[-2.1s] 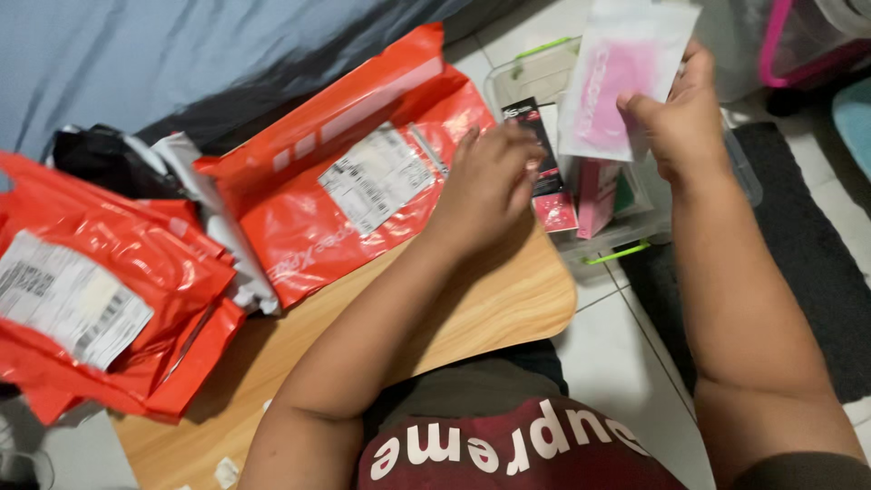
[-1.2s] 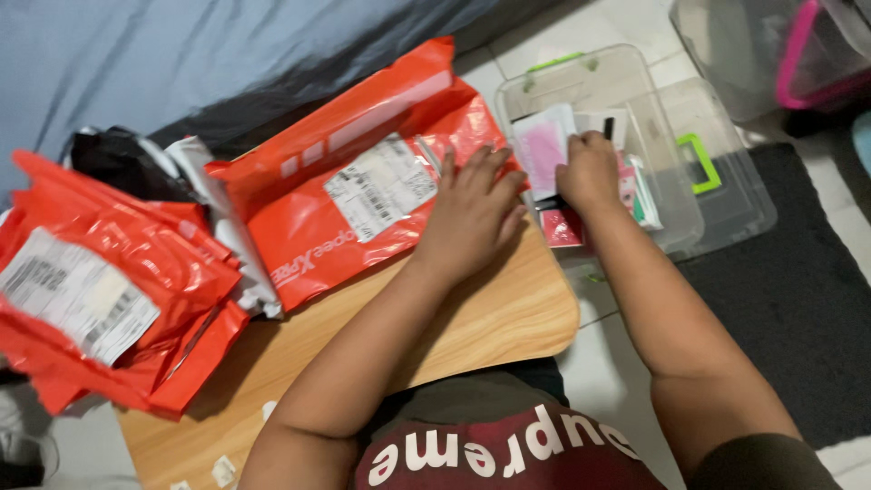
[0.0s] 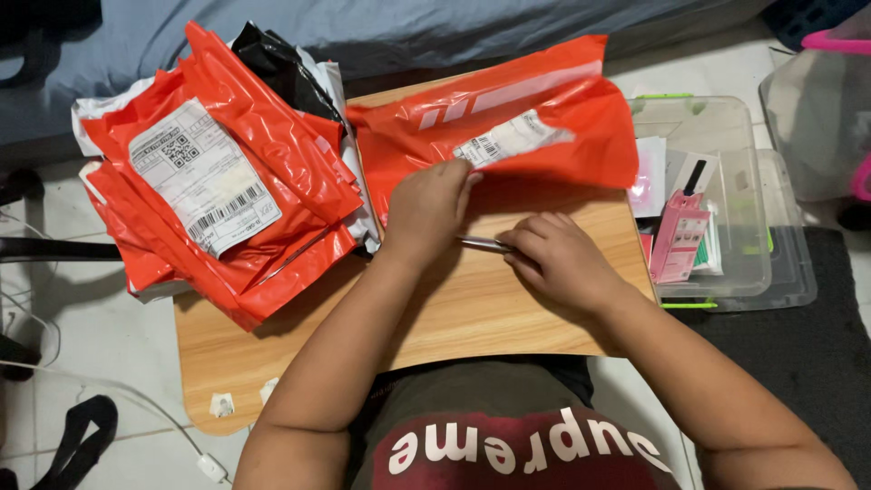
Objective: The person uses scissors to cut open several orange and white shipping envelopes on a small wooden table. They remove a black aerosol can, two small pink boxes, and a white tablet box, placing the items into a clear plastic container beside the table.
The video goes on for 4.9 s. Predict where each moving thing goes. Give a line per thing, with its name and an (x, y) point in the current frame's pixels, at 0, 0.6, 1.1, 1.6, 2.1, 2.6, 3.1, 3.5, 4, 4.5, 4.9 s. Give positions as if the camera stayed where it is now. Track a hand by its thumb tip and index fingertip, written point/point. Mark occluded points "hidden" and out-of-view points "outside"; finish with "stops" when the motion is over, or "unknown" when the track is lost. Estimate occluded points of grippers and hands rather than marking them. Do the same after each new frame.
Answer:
orange shipping envelope: (493, 136) (524, 121) (543, 119) (574, 160) (578, 149) (570, 127) (524, 158) (511, 158) (492, 157) stops
silver scissors: (501, 248) (582, 258) (582, 258) (582, 258) (582, 258) (582, 258) (582, 258) (582, 258) (582, 258) (596, 253) (616, 267)
left hand: (480, 174)/(465, 177) (441, 63)/(487, 69) (424, 161)/(424, 154) (514, 194)/(508, 161) (507, 211)/(508, 127) (567, 232)/(574, 159) (463, 170)/(468, 167) (433, 171)/(419, 134) (532, 245)/(519, 180) (523, 242)/(505, 184) (518, 240)/(502, 188)
right hand: (509, 263)/(503, 244) (588, 123)/(546, 101) (599, 119)/(577, 94) (561, 134)/(511, 127) (545, 163)/(510, 128) (641, 121)/(595, 94) (613, 95)/(572, 80) (562, 86)/(579, 57) (568, 138)/(566, 119) (588, 241)/(591, 230) (623, 270)/(614, 240)

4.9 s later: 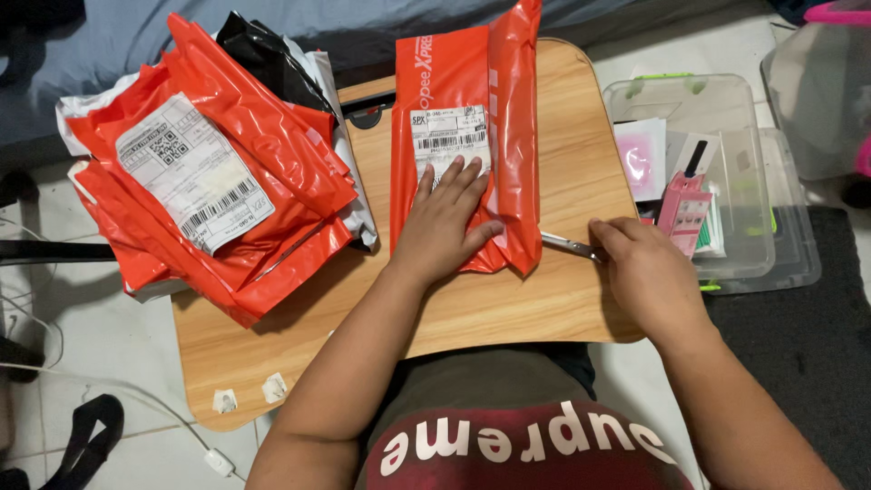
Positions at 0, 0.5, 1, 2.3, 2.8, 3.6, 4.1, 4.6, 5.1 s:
orange shipping envelope: (467, 147) (467, 147) (467, 147) (469, 152) (514, 134) (488, 174) (483, 164) stops
silver scissors: (582, 249) (601, 223) (562, 128) (575, 165) stops
left hand: (500, 226)/(483, 173) (496, 220)/(481, 174) (493, 222)/(479, 175) (510, 244)/(483, 168) (419, 208)/(461, 170) (448, 203)/(423, 160) (409, 180)/(402, 187) (425, 192)/(406, 176) (424, 193)/(418, 197)
right hand: (607, 253)/(597, 223) (613, 242)/(618, 225) (539, 163)/(556, 126) (513, 223)/(517, 167) (580, 163)/(558, 135) (550, 191)/(573, 148) (551, 186)/(565, 153) (486, 260)/(491, 192) (489, 262)/(493, 194)

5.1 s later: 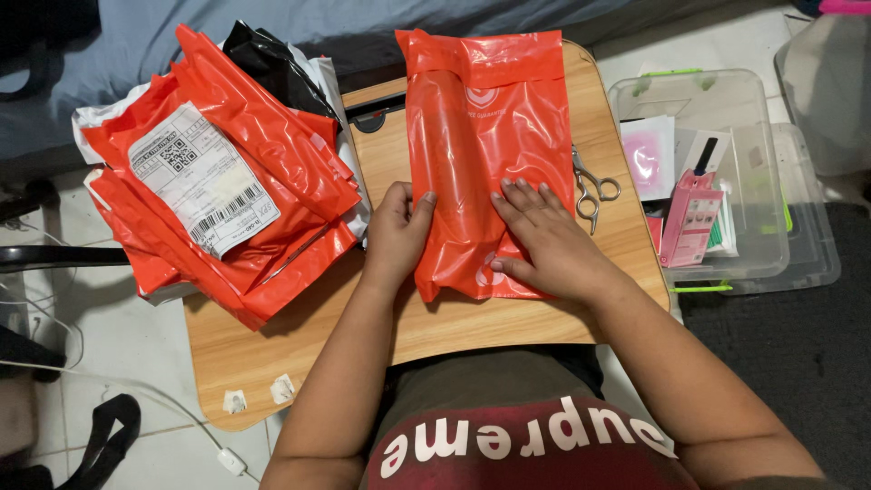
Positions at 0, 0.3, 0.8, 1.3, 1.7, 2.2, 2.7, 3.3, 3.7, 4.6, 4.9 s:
orange shipping envelope: (490, 163) (485, 174) (499, 188) (500, 206) (490, 204) (473, 207) (466, 191) (459, 172) (455, 185) (448, 184) (448, 186)
silver scissors: (581, 173) (581, 173) (581, 173) (581, 173) (581, 173) (582, 163) (579, 171) (586, 238) stops
left hand: (430, 197)/(425, 201) (468, 216)/(456, 215) (514, 234)/(501, 229) (456, 237)/(452, 234) (456, 179)/(408, 136) (463, 102)/(405, 49) (447, 32)/(441, 33) (463, 33)/(456, 17) (436, 46)/(421, 43) (422, 31)/(398, 27) (420, 32)/(397, 29)
right hand: (495, 265)/(498, 197) (505, 236)/(497, 191) (511, 204)/(510, 184) (497, 213)/(502, 185) (491, 257)/(482, 203) (575, 208)/(583, 176) (579, 211)/(585, 174) (536, 136)/(537, 102) (482, 36)/(476, 20) (476, 46)/(484, 37) (475, 47)/(483, 35)

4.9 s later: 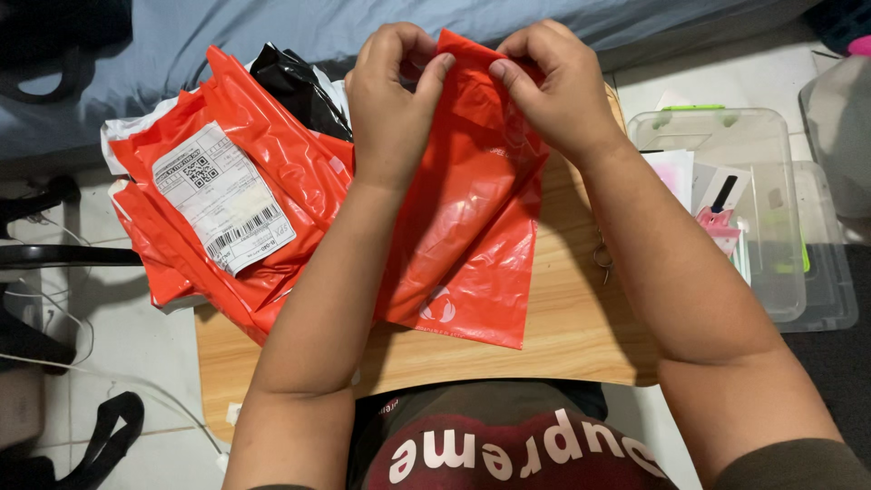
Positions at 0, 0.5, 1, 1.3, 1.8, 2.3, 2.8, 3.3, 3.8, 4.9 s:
orange shipping envelope: (465, 197) (467, 202) (464, 197) (466, 196) (462, 202) (495, 228) (497, 211) (527, 191) stops
silver scissors: (602, 252) (602, 252) (602, 252) (602, 252) (592, 205) (600, 242) (557, 236) (552, 190) (561, 176) (577, 163)
left hand: (448, 52)/(427, 49) (448, 61)/(426, 62) (442, 59)/(427, 63) (449, 57)/(437, 33) (439, 96)/(450, 66) (476, 179)/(496, 153) (434, 135)/(485, 108) (461, 148)/(506, 118) (471, 162)/(512, 137) (468, 167)/(509, 141)
right hand: (498, 68)/(507, 57) (496, 69)/(505, 60) (495, 68)/(501, 59) (498, 54)/(503, 45) (608, 217)/(606, 208) (608, 220)/(614, 211) (573, 297)/(515, 258) (515, 230)/(500, 210) (526, 195)/(507, 201) (549, 163)/(525, 182)

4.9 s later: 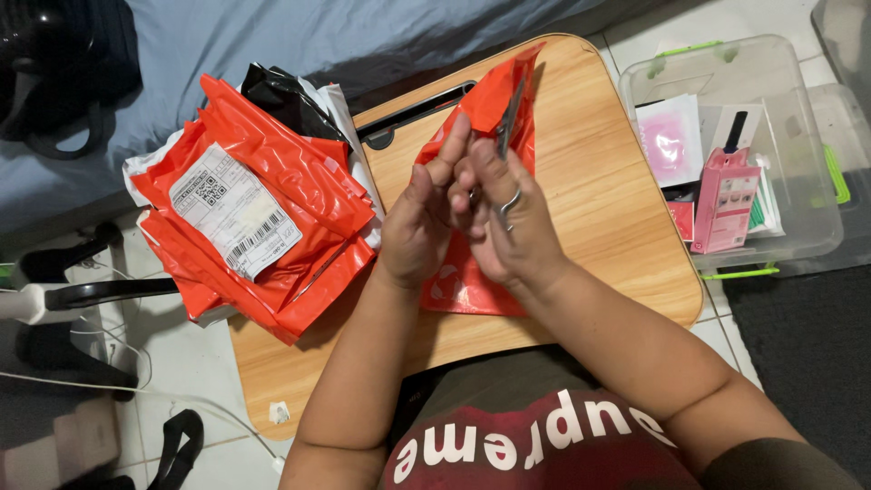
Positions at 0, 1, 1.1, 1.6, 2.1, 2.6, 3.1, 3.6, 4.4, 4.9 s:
orange shipping envelope: (483, 177) (471, 195) (471, 195) (464, 210) (448, 181) (450, 188) (462, 202) (452, 200) (467, 207) (497, 190)
silver scissors: (504, 143) (523, 129) (525, 128) (524, 131) (526, 218) (512, 215) (486, 243) stops
left hand: (416, 162)/(466, 124) (447, 126)/(487, 116) (445, 131)/(485, 119) (431, 144)/(469, 126) (393, 76)/(387, 66) (374, 59)/(366, 46) (394, 95)/(396, 87) (383, 67)/(352, 31) outside/(476, 8) (498, 197)/(445, 110)
right hand: (493, 144)/(480, 166) (505, 126)/(486, 154) (508, 125)/(488, 157) (520, 114)/(498, 145) (568, 254)/(554, 197) (571, 216)/(556, 192) (445, 78)/(417, 69) (460, 83)/(439, 53) (507, 92)/(493, 93) (538, 114)/(531, 106)

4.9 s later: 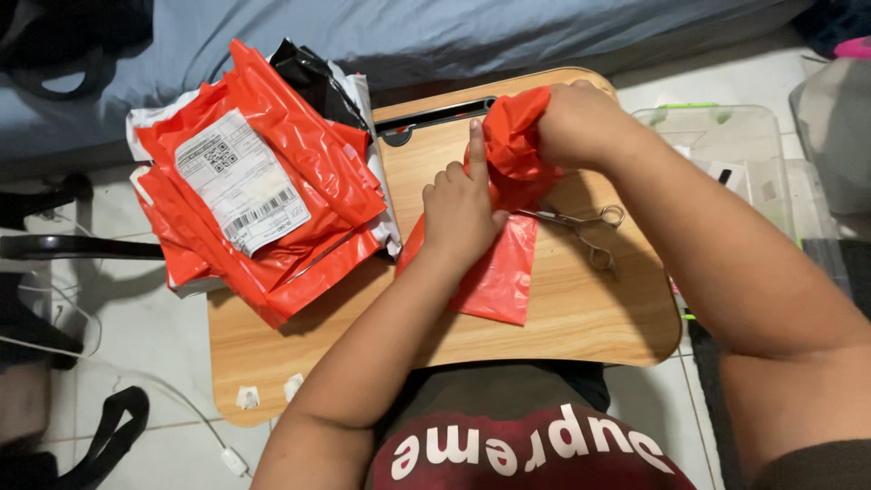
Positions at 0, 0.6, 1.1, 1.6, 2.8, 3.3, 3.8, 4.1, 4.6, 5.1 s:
orange shipping envelope: (501, 204) (498, 186) (509, 169) (481, 175) (479, 231) (485, 248) stops
black Gatsby aerosol can: hidden hidden hidden (571, 85) (607, 99) (573, 121) (532, 109) (522, 120) (511, 131) (511, 131)
left hand: (500, 211)/(468, 119) (485, 207)/(453, 97) (471, 200)/(432, 137) (405, 201)/(401, 216) (489, 248)/(488, 209) (490, 178)/(519, 190) (517, 212)/(500, 168) (497, 197)/(507, 183) (502, 213)/(507, 178) (500, 219)/(505, 178)
right hand: (549, 141)/(542, 132) (528, 151)/(499, 122) (545, 85)/(524, 66) (557, 102)/(540, 39) (724, 23)/(664, 36) (667, 37)/(611, 48) (536, 139)/(537, 96) (527, 159)/(529, 108) (523, 168)/(523, 121) (521, 174)/(520, 120)

